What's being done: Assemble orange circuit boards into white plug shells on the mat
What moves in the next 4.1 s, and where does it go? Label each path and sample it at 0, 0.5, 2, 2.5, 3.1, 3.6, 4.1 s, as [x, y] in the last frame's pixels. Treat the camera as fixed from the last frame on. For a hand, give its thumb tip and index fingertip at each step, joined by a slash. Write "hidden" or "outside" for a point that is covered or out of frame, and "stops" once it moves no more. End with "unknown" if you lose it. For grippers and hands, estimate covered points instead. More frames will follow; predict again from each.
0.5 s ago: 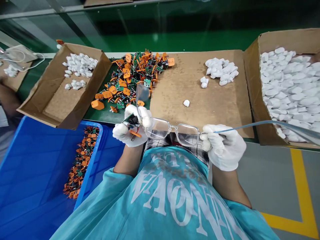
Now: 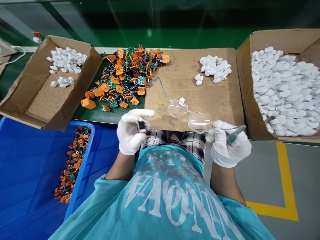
clear-framed eyeglasses: [179, 126] [188, 124] hidden hidden hidden hidden hidden
circuit board with orange plug base: [142, 126] [166, 136] hidden hidden [161, 98] [166, 104] [166, 109]
left hand: [147, 131]/[142, 121] [173, 149]/[172, 134] unknown

